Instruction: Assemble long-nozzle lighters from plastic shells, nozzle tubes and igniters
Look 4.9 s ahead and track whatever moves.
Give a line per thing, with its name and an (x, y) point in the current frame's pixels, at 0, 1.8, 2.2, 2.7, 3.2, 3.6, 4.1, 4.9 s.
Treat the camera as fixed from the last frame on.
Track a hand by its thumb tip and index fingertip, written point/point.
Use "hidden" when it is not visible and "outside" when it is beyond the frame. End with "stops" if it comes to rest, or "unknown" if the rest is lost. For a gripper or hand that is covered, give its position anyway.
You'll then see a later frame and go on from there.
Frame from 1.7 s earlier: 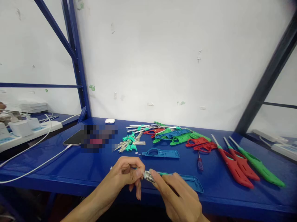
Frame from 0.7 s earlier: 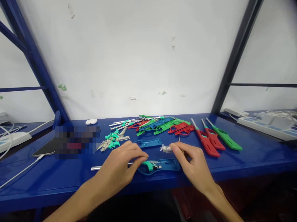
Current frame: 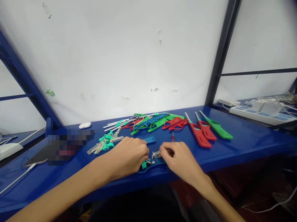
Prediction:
left hand: (146, 154)/(141, 161) (142, 169)/(150, 166) (142, 156)/(143, 162) (143, 154)/(146, 158) stops
right hand: (162, 147)/(166, 159) (163, 147)/(168, 158) (159, 146)/(170, 159) (156, 145)/(164, 158) (156, 146)/(162, 159) (156, 146)/(161, 160) (157, 145)/(161, 157) (156, 147)/(159, 158)

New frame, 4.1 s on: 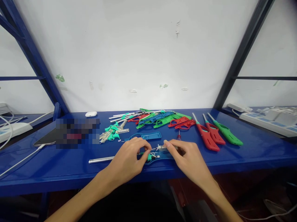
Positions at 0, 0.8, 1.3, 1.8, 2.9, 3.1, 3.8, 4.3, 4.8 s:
right hand: (165, 142)/(166, 154) (164, 143)/(165, 154) (162, 145)/(159, 149) (162, 145)/(159, 149) (162, 147)/(157, 151) stops

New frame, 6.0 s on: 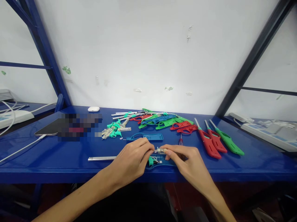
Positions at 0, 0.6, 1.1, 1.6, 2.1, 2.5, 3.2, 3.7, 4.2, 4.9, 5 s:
clear fuel canister with valve: (161, 151) (161, 152) (162, 151) (162, 153) (161, 153) (160, 154) (159, 155) stops
left hand: (152, 150)/(155, 155) (152, 150)/(155, 155) (152, 154)/(156, 150) (149, 160)/(155, 156) (149, 160)/(157, 156) (149, 160)/(157, 156) (147, 161)/(156, 157) stops
right hand: (165, 149)/(159, 150) (164, 150)/(158, 150) (165, 147)/(160, 151) (164, 147)/(161, 150) (164, 147)/(161, 151) (164, 148)/(159, 152) (161, 154)/(157, 154) stops

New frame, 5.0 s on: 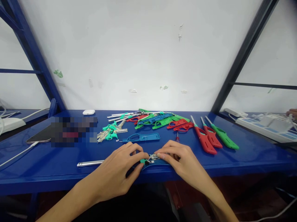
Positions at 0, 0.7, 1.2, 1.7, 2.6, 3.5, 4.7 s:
blue lighter shell cover half: (143, 138) (143, 138) (143, 138) (143, 138) (143, 138) (142, 139) (149, 149)
left hand: (142, 163)/(153, 159) (142, 163)/(154, 159) (140, 163)/(154, 160) (140, 162)/(155, 160) (131, 171)/(137, 153) (120, 157)/(128, 140) (118, 148)/(123, 144)
right hand: (158, 153)/(153, 155) (159, 154)/(153, 156) (159, 154)/(152, 157) (157, 156)/(153, 157) (155, 164)/(153, 150) (161, 140)/(158, 140) (152, 155)/(147, 141)

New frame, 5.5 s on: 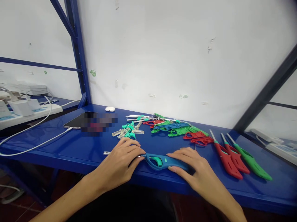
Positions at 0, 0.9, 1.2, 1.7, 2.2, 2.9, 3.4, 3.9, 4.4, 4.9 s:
metal nozzle tube with green collar: (107, 153) (106, 156) (106, 156) (105, 156) (105, 156) (111, 146) (111, 147) (111, 147) (106, 155) (103, 154)
left hand: (143, 156)/(147, 156) (143, 158)/(147, 158) (143, 158)/(147, 158) (144, 158)/(147, 160) (144, 159)/(148, 161) (141, 156)/(149, 154) (140, 154)/(149, 152) (140, 155)/(149, 153) (144, 163)/(153, 156) (142, 162)/(151, 159)

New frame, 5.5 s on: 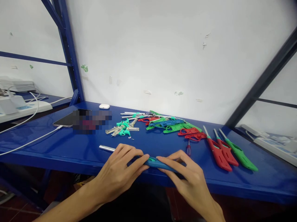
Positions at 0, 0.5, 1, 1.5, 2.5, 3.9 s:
blue lighter shell base half: (160, 166) (158, 169) (158, 165) (163, 154) (160, 161) (160, 169)
blue lighter shell cover half: (160, 163) (158, 165) (158, 161) (163, 151) (160, 156) (160, 165)
metal nozzle tube with green collar: (109, 149) (105, 157) (98, 150) (126, 143) (97, 152) (97, 160)
left hand: (144, 162)/(149, 157) (145, 165)/(153, 163) (138, 157)/(146, 154) (127, 149)/(133, 134) (126, 156)/(137, 154) (136, 166)/(137, 171)
right hand: (164, 167)/(157, 158) (161, 171)/(156, 161) (166, 172)/(163, 157) (176, 158)/(172, 152) (179, 164)/(173, 178) (169, 172)/(162, 164)

